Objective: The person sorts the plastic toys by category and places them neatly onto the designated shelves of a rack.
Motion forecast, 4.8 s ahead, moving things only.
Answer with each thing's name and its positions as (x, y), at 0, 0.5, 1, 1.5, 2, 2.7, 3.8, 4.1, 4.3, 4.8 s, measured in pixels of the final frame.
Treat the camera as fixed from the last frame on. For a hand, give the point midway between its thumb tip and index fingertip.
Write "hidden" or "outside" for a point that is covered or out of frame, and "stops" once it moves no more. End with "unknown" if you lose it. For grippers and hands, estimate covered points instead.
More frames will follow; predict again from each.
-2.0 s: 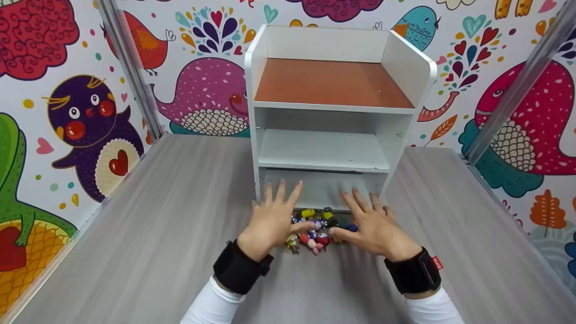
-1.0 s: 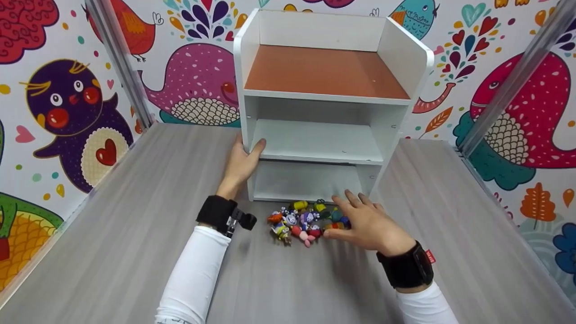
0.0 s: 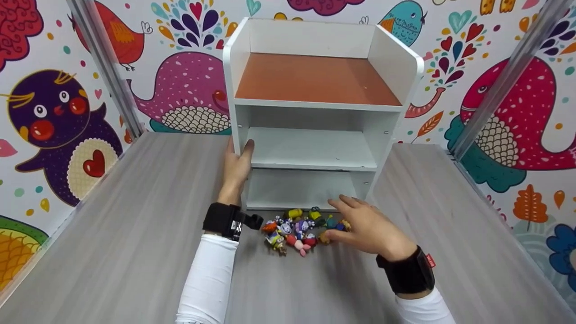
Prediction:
orange Tigger figurine: hidden (349, 228) (349, 228) (349, 228) (345, 222) (346, 222) (345, 209) (343, 206) (344, 203) (340, 193)
right hand: (327, 221) (334, 213) (344, 209) (342, 221) (344, 233) (344, 234) (343, 220) (343, 217) (340, 211) (338, 199)

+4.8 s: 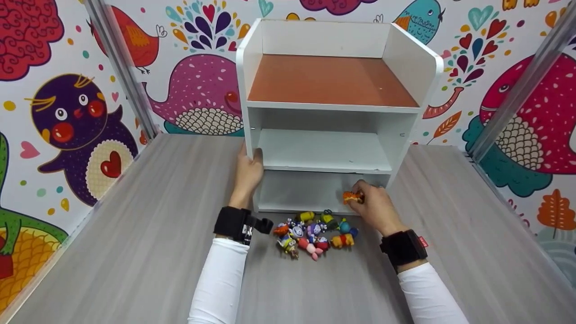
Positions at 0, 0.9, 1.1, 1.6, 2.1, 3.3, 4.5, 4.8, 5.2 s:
right hand: (351, 202) (349, 197) (350, 200) (348, 199) (344, 201) (342, 202) (343, 202) (345, 198) (336, 236)

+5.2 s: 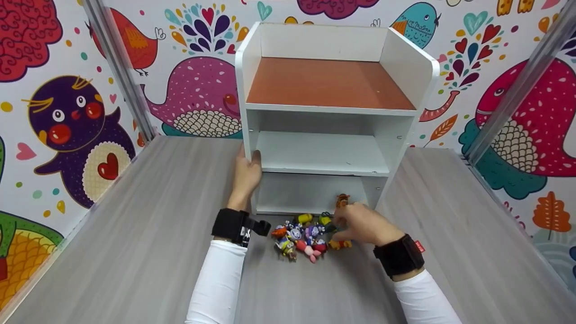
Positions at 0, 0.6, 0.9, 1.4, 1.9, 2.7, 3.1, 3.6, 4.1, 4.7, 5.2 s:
yellow Winnie the Pooh figurine with red shirt: (339, 244) (336, 242) (336, 241) (333, 232) (332, 228) (332, 219) (338, 209) (356, 196) (358, 200) stops
right hand: (334, 238) (336, 251) (336, 247) (328, 238) (328, 234) (326, 227) (332, 216) (353, 201) (357, 201) (359, 206) (357, 206)

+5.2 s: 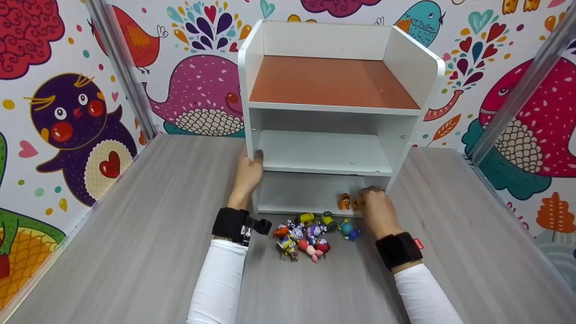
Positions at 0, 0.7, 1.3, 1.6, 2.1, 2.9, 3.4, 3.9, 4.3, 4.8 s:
right hand: (359, 206) (359, 204) (357, 203) (360, 198) (343, 204) (306, 249) (309, 257) (314, 258) (307, 267) (305, 263)

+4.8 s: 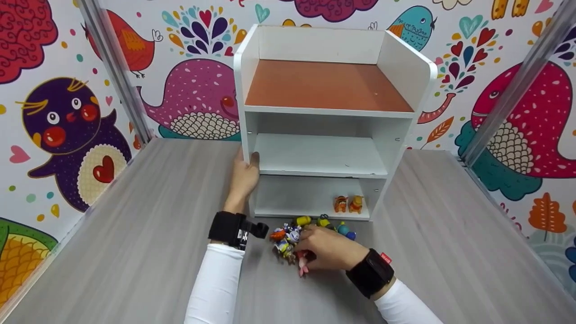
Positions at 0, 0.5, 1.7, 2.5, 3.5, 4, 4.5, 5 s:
pink Piglet figurine: (302, 262) (299, 250) (336, 201) (329, 194) (327, 199) stops
right hand: (302, 267) (302, 255) (331, 200) (326, 199) (323, 205) (322, 208) stops

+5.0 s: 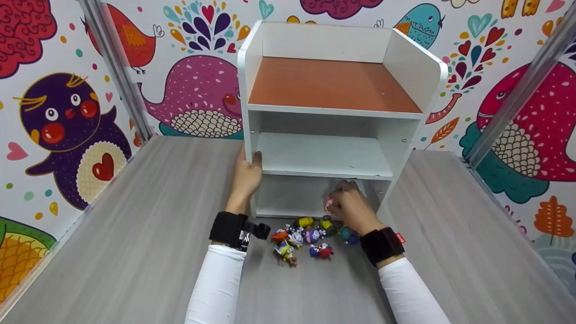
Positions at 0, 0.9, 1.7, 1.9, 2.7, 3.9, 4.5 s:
yellow Minion figurine: (327, 224) (327, 224) (327, 224) (327, 224) (325, 224) (330, 222) (333, 209)
right hand: (328, 211) (330, 208) (329, 207) (334, 203) (328, 234) (326, 232) (327, 219)

